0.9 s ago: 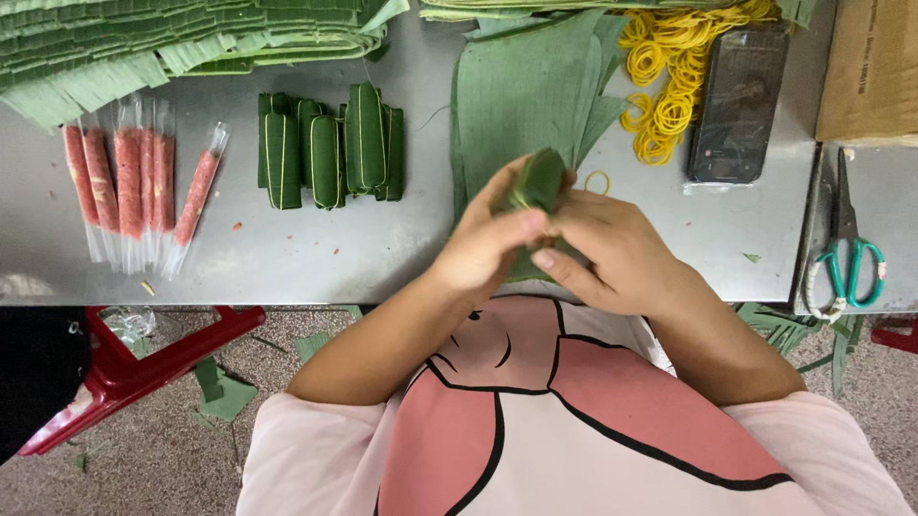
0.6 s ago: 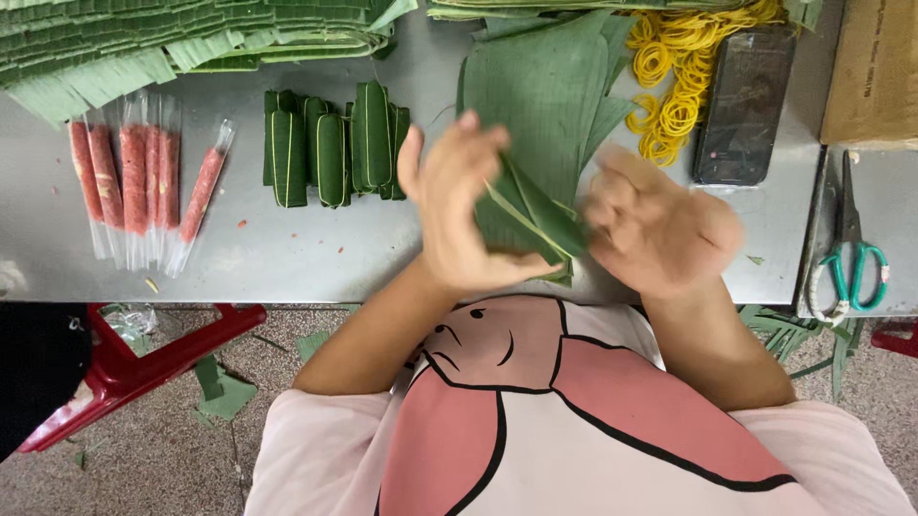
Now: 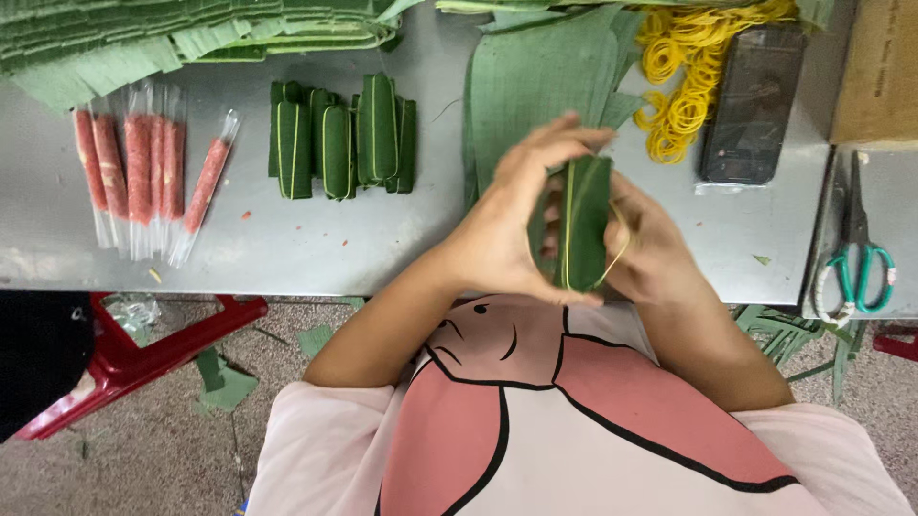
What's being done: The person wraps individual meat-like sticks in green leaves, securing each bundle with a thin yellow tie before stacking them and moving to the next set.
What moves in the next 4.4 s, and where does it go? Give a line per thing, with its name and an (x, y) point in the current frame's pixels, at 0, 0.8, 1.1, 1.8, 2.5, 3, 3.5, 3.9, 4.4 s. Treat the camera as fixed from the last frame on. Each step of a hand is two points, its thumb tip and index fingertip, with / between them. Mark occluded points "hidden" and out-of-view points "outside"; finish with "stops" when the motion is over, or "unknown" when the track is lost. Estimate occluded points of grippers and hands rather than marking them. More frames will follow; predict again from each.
leaf-wrapped bundle: (585, 222) (314, 124) (299, 138) stops
large banana leaf sheet: hidden hidden hidden outside (638, 73) (561, 147) (624, 81) (596, 92) (583, 77)
left hand: (595, 300)/(586, 147) (327, 211)/(322, 129) (278, 140)/(229, 99) (433, 79)/(484, 57) (513, 51)/(525, 43) (422, 50)/(444, 41) (388, 65)/(444, 46) (480, 84)/(499, 64) (459, 119)/(471, 75)
right hand: (623, 233)/(572, 188) (650, 161)/(661, 157) (707, 53)/(710, 38) outside (633, 154)/(564, 204) (696, 132)/(669, 180) (616, 182)/(604, 197) (644, 144)/(630, 124) (591, 197)/(583, 193)

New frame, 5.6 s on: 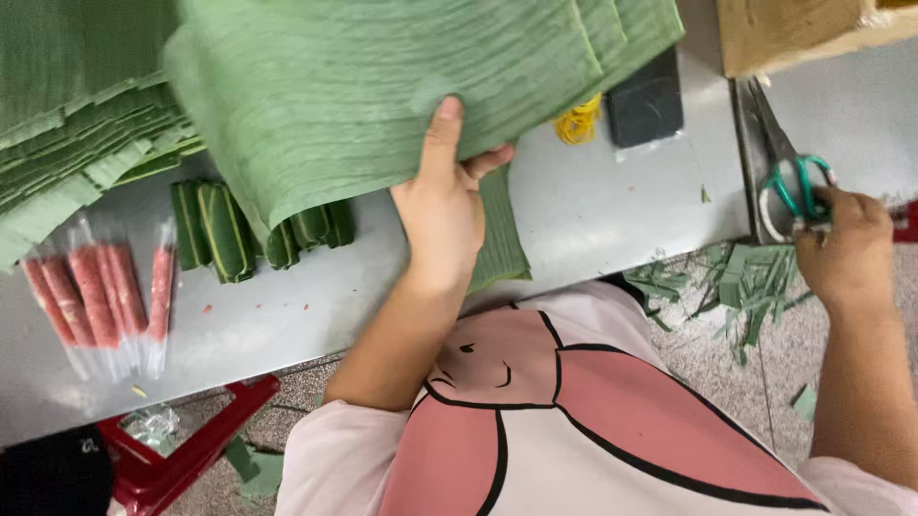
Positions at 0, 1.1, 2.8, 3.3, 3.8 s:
large banana leaf sheet: (416, 86) (720, 198) (429, 192) stops
teal-handled scissors: (785, 165) (748, 322) (804, 221) (804, 221) hidden
left hand: (449, 113)/(441, 91) (721, 262)/(710, 244) (409, 222)/(353, 156) (383, 186)/(373, 146) (370, 45)/(394, 9)
right hand: (813, 237)/(827, 199) (715, 312)/(668, 323) (510, 57)/(506, 18) outside unknown

